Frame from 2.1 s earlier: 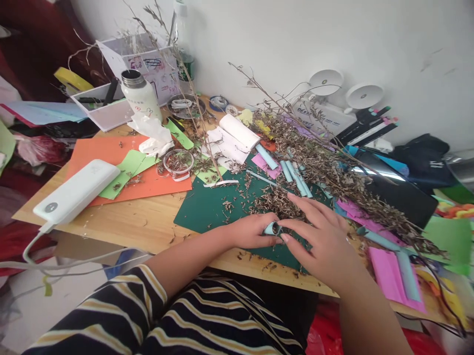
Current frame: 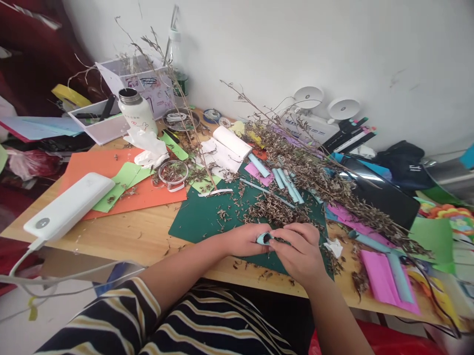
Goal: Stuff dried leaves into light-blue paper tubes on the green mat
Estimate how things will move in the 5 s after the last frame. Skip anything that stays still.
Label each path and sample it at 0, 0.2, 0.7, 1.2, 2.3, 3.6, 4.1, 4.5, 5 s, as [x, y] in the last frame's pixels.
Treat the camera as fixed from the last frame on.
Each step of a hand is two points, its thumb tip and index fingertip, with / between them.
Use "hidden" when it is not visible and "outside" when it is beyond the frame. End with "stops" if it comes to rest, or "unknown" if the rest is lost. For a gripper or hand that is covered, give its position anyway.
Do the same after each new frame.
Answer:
light-blue paper tube: [264, 239] [264, 238] [264, 243] [263, 236] [263, 228] [261, 229] stops
pinch of dried leaves: hidden hidden [286, 217] [290, 214] [262, 230] [260, 231] hidden hidden hidden
left hand: [273, 250]/[266, 244] [274, 251]/[268, 245] [276, 255]/[267, 249] [274, 245]/[267, 239] [269, 240]/[265, 235] [268, 240]/[264, 234] [269, 242]/[263, 235] [268, 242]/[267, 235] [268, 242]/[267, 236]
right hand: [275, 240]/[271, 244] [285, 225]/[283, 221] [285, 218]/[283, 218] [293, 214]/[295, 212] [267, 238]/[266, 232] [270, 227]/[267, 234] [273, 233]/[268, 233] [267, 232]/[264, 236] [269, 232]/[265, 232]

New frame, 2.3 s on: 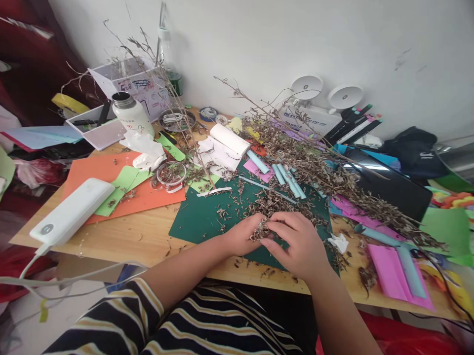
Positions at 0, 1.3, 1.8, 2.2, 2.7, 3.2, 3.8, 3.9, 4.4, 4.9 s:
right hand: [265, 237]/[265, 230] [268, 225]/[266, 232] [271, 231]/[266, 232] [265, 230]/[263, 234] [267, 230]/[264, 230] [270, 235]/[263, 229] [271, 230]/[267, 229] [270, 230]/[267, 232] [271, 236]/[262, 229] [272, 231]/[264, 224]

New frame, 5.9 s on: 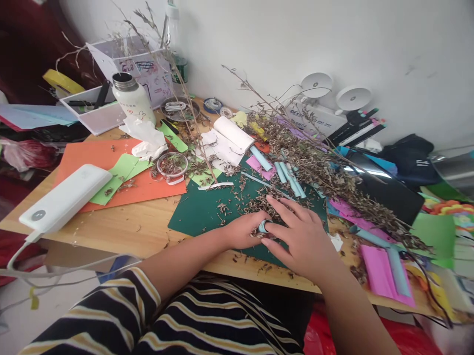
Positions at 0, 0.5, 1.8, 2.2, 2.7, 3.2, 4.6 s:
right hand: [268, 235]/[268, 231] [275, 234]/[267, 227] [278, 232]/[274, 229] [260, 236]/[256, 230] [267, 232]/[263, 234] [271, 227]/[269, 225] [280, 234]/[270, 231]

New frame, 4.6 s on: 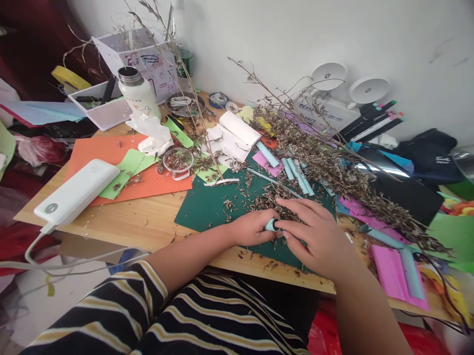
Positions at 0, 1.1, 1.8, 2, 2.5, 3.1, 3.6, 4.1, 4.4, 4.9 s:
thin dried twig: hidden hidden [310, 223] [289, 221] [279, 221] [275, 222] [276, 226] [277, 225] [276, 222] [288, 222]
left hand: [280, 235]/[275, 228] [278, 227]/[274, 224] [277, 230]/[274, 226] [278, 230]/[274, 226] [278, 232]/[276, 227] [272, 234]/[276, 227] [273, 235]/[277, 230] [273, 235]/[277, 230] [273, 234]/[277, 229] [283, 245]/[277, 229]
right hand: [288, 231]/[278, 228] [283, 235]/[280, 234] [313, 228]/[310, 225] [305, 228]/[299, 225] [299, 227]/[286, 225] [283, 225]/[278, 229] [293, 229]/[274, 227] [282, 229]/[276, 225] [290, 237]/[276, 220] [300, 227]/[296, 223]

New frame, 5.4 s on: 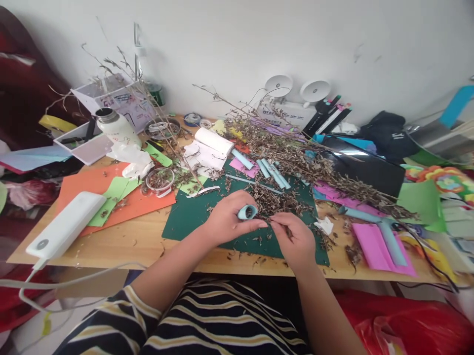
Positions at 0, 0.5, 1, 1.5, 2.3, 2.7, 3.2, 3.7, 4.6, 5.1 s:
light-blue paper tube: [247, 212] [259, 222] [239, 218] [249, 222] [256, 226] [254, 224] [256, 231] stops
thin dried twig: [269, 219] [270, 233] [326, 204] hidden hidden hidden hidden hidden hidden hidden
left hand: [265, 225]/[256, 215] [276, 241]/[261, 235] [259, 216]/[249, 219] [262, 203]/[257, 211] [269, 208]/[269, 208] [269, 229]/[264, 226] [271, 236]/[268, 232] [266, 237]/[262, 235] [265, 238]/[261, 236] [267, 236]/[258, 234]
right hand: [274, 222]/[269, 221] [278, 231]/[270, 235] [350, 208]/[341, 213] [257, 222]/[257, 207] [271, 216]/[267, 214] [270, 225]/[266, 226] [264, 227]/[260, 230] [264, 230]/[261, 235] [261, 236]/[259, 232] [261, 231]/[255, 231]

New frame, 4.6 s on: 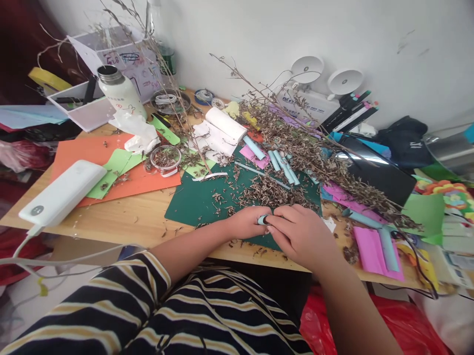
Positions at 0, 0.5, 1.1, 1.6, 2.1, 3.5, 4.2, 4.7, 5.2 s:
right hand: [270, 228]/[266, 224] [271, 223]/[263, 223] [271, 223]/[262, 205] [269, 219]/[263, 207] [267, 224]/[263, 221] [279, 233]/[277, 237] [282, 235]/[277, 239] [282, 231]/[271, 231] [278, 222]/[268, 220]

